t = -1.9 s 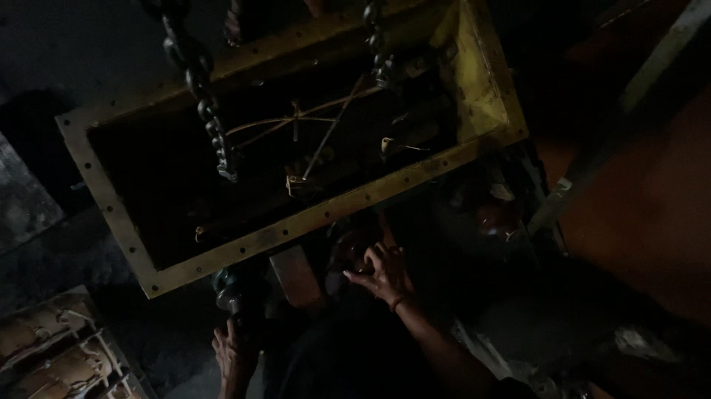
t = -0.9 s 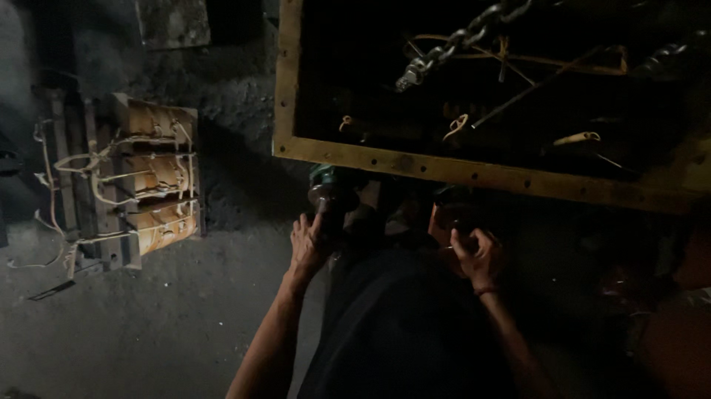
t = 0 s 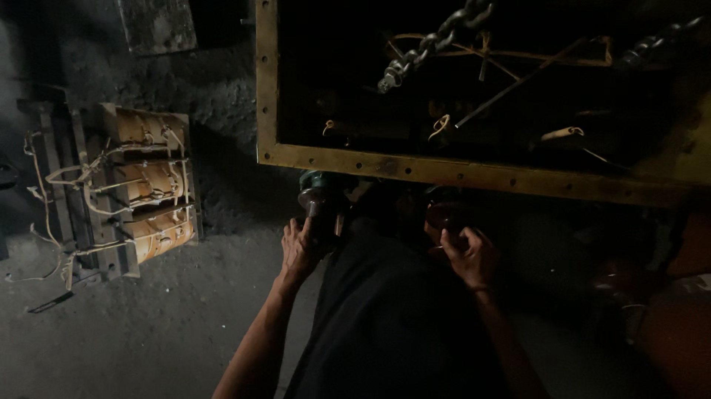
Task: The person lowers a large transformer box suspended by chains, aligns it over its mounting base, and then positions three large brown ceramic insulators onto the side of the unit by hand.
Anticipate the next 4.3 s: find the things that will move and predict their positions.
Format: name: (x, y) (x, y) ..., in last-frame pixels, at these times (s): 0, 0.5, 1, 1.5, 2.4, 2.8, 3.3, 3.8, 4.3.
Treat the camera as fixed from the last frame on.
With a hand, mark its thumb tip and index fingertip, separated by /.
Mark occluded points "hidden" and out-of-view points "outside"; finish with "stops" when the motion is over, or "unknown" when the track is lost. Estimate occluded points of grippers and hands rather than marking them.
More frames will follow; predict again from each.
green transformer tank with yellow rim and brown insulators: (472, 94) (472, 91) (475, 92) (470, 92) (474, 90) (471, 90) (476, 87) (474, 94) (429, 93)
left hand: (333, 243)/(312, 213) (335, 241)/(313, 214) (334, 241)/(312, 211) (333, 242)/(312, 214) (331, 240)/(311, 207) (332, 241)/(311, 209) (333, 238)/(315, 209) (318, 231)/(315, 216) (310, 243)/(295, 214)
right hand: (443, 234)/(461, 244) (443, 233)/(459, 243) (443, 233)/(460, 243) (443, 232)/(460, 242) (445, 230)/(464, 241) (446, 228)/(464, 240) (446, 229)/(463, 240) (440, 230)/(452, 235) (429, 227)/(446, 238)

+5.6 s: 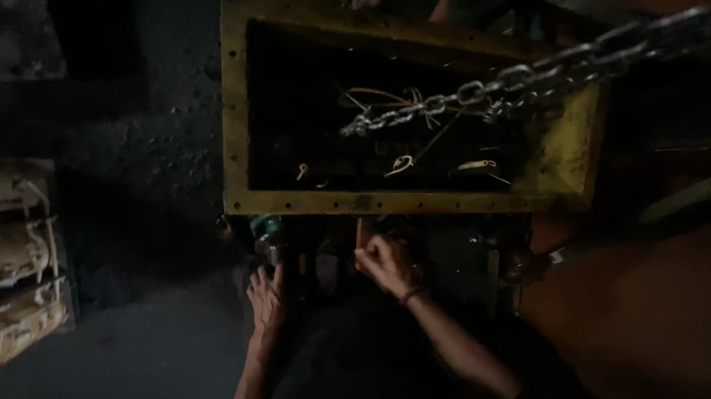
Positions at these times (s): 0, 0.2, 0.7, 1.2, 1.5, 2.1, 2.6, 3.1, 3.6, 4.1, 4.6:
green transformer tank with yellow rim and brown insulators: (411, 133) (401, 127) (408, 116) (403, 102) (400, 111) (435, 147) (408, 145) (405, 140) (398, 142) (398, 146) (388, 130)
left hand: (287, 283)/(275, 257) (285, 276)/(269, 253) (207, 272)/(212, 275) (212, 280)/(217, 284) (205, 268)/(211, 270) (181, 240)/(179, 237) (276, 103)/(279, 104) (292, 144)/(294, 136) (285, 150)/(288, 139) (284, 141)/(287, 130) (279, 147)/(281, 135)
right hand: (359, 251)/(373, 255) (293, 265)/(305, 245) (319, 284)/(352, 248) (339, 280)/(360, 254) (333, 285)/(354, 261) (310, 293)/(335, 269) (292, 276)/(318, 257) (292, 274)/(318, 255) (292, 271)/(317, 256) (289, 275)/(314, 259) (269, 285)/(298, 259)

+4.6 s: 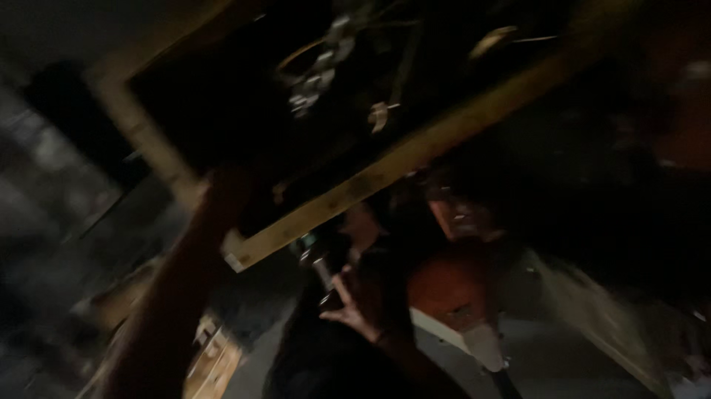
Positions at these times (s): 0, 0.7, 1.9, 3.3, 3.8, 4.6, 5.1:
green transformer tank with yellow rim and brown insulators: (350, 89) (337, 84) (341, 84) (345, 74) (345, 76) (343, 74) (348, 65)
left hand: (249, 191)/(245, 175) (242, 204)/(235, 187) (257, 208)/(240, 196) (335, 277)/(307, 259) (344, 275)/(316, 260) (338, 275)/(314, 260) (320, 267)/(313, 261)
right hand: (325, 314)/(338, 277) (321, 321)/(333, 282) (432, 231)/(452, 193) (435, 228)/(450, 177) (436, 228)/(450, 183) (432, 226)/(447, 179) (437, 221)/(453, 173)

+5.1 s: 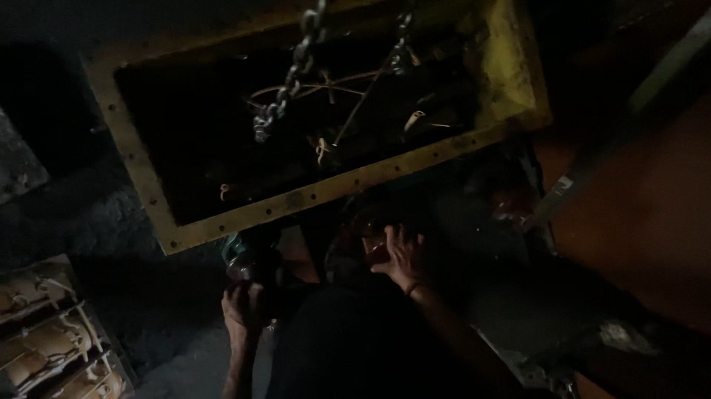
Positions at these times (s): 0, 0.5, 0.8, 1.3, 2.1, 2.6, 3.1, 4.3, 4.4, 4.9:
green transformer tank with yellow rim and brown insulators: (322, 120) (332, 130) (348, 145) (353, 157) (376, 148) (363, 133) (354, 115) (315, 126) (314, 126) (322, 124)
left hand: (252, 290)/(246, 284) (233, 273)/(230, 285) (249, 278)/(248, 292) (252, 283)/(257, 293) (249, 277)/(253, 282) (252, 270)/(252, 274) (253, 270)/(248, 273) (226, 279)/(218, 289) (225, 279)/(218, 289) (231, 281)/(236, 288)
right hand: (371, 268)/(391, 228) (384, 274)/(403, 234) (385, 260)/(405, 250) (395, 266)/(407, 256) (398, 282)/(421, 267) (396, 275)/(421, 259) (388, 272)/(404, 241) (376, 275)/(389, 231) stops

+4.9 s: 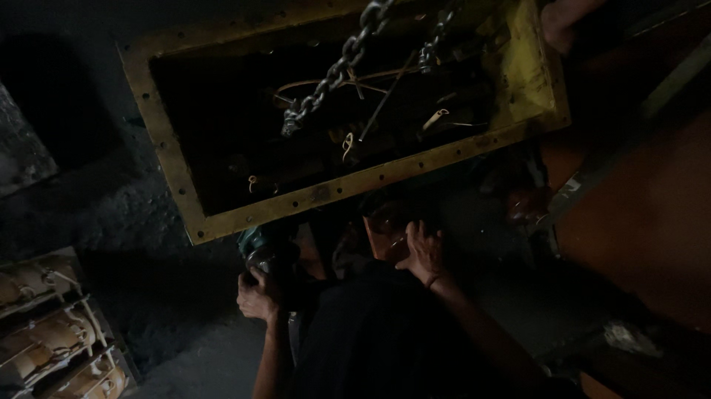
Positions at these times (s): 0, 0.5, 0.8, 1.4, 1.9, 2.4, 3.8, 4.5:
green transformer tank with yellow rim and brown insulators: (347, 113) (344, 115) (343, 115) (344, 117) (349, 112) (374, 99) (363, 108) (365, 101)
left hand: (252, 267)/(256, 275) (251, 266)/(255, 277) (250, 268)/(257, 279) (251, 269)/(252, 276) (248, 269)/(241, 277) (259, 266)/(253, 270) (258, 263)/(251, 267) (255, 264)/(251, 264)

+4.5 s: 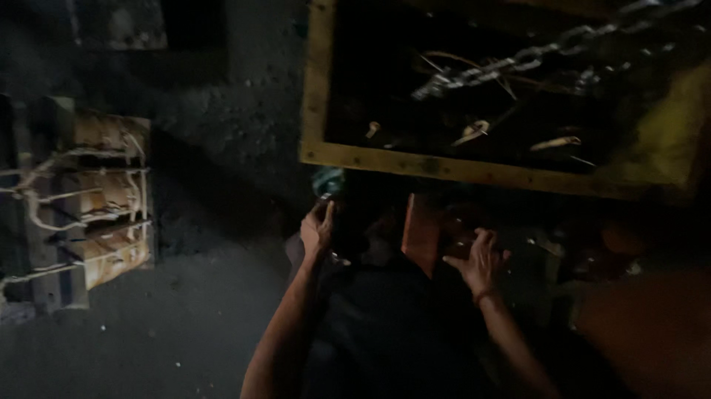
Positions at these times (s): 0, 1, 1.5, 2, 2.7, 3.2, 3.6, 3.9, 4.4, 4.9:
green transformer tank with yellow rim and brown insulators: (500, 98) (429, 70) (434, 71) (428, 65) (427, 64) (441, 87) (432, 87) (458, 86) (486, 112) (484, 101)
left hand: (327, 204)/(319, 204) (231, 261)/(238, 265) (234, 263)/(241, 266) (240, 264)/(247, 268) (236, 265)/(240, 267) (224, 264)/(231, 268) (216, 263)/(224, 271) (196, 252)/(203, 257) (225, 227)/(225, 237) (316, 112)/(317, 108)
right hand: (442, 260)/(472, 233) (366, 238)/(410, 208) (376, 245)/(418, 213) (377, 240)/(417, 206) (381, 241)/(413, 203) (379, 247)/(405, 215) (369, 249)/(393, 216) (355, 249)/(387, 219) (343, 256)/(380, 226) (451, 215)/(477, 213)

